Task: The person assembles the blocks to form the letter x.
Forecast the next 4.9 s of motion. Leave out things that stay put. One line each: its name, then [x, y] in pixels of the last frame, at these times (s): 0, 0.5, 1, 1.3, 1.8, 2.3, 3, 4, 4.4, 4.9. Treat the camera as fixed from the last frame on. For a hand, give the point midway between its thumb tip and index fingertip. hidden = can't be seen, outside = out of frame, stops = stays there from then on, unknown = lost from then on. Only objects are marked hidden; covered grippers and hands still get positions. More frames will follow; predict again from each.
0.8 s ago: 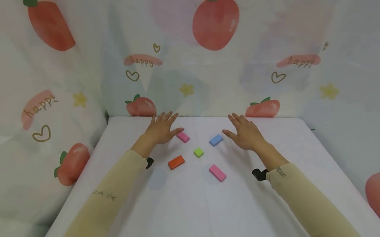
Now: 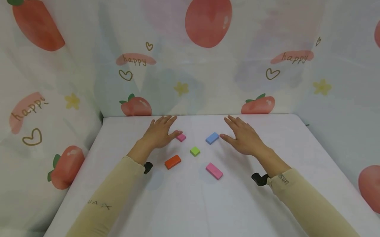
right hand: [230, 127] [229, 130] [228, 133] [227, 136] [227, 139] [225, 140] [221, 149] [218, 162] [217, 166] [217, 170]

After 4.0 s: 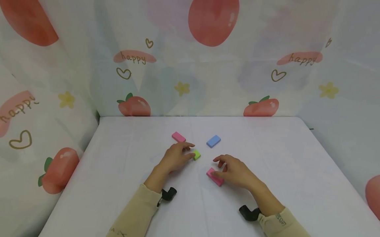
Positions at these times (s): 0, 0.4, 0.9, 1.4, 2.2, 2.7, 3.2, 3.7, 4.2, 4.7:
pink rectangular block: [214, 176] [214, 176] [214, 175] [214, 174] [213, 173] [212, 172] [209, 168] [207, 165] [204, 164] [203, 163]
right hand: [220, 167] [218, 171] [219, 175] [219, 174] [219, 173] [217, 172] [215, 168] [212, 165] [210, 163] [209, 163]

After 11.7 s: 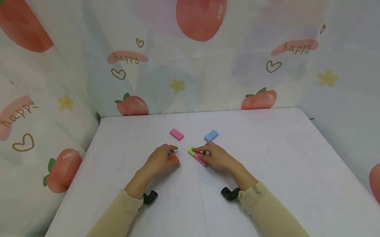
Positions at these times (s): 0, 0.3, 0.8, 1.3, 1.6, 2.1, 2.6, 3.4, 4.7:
orange rectangular block: [173, 159] [173, 159] [170, 161] [170, 161] [171, 160] [173, 160] [175, 159] [178, 159] [183, 158]
left hand: [185, 156] [182, 159] [178, 161] [178, 161] [179, 161] [181, 160] [182, 160] [185, 159] [190, 159]

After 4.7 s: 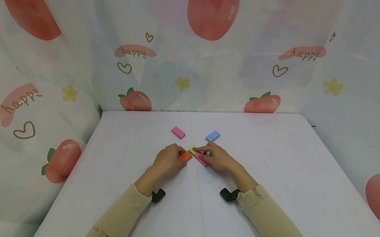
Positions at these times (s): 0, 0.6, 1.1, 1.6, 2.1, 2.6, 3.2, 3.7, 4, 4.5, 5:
left hand: [192, 158] [193, 158] [193, 157] [193, 157] [194, 157] [197, 152] stops

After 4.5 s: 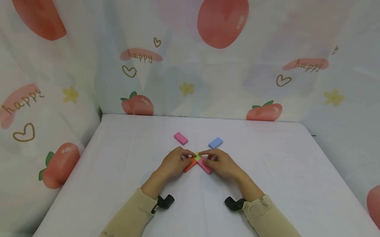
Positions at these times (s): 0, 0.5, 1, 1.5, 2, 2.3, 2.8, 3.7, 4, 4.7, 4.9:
blue rectangular block: [216, 143] [216, 143] [216, 143] [216, 143] [216, 144] [216, 144] [215, 143] [211, 146] [209, 148] stops
right hand: [208, 158] [210, 157] [219, 147] [223, 143] [220, 145] [219, 146] [219, 147] [214, 149] [212, 150] [209, 152] [209, 153]

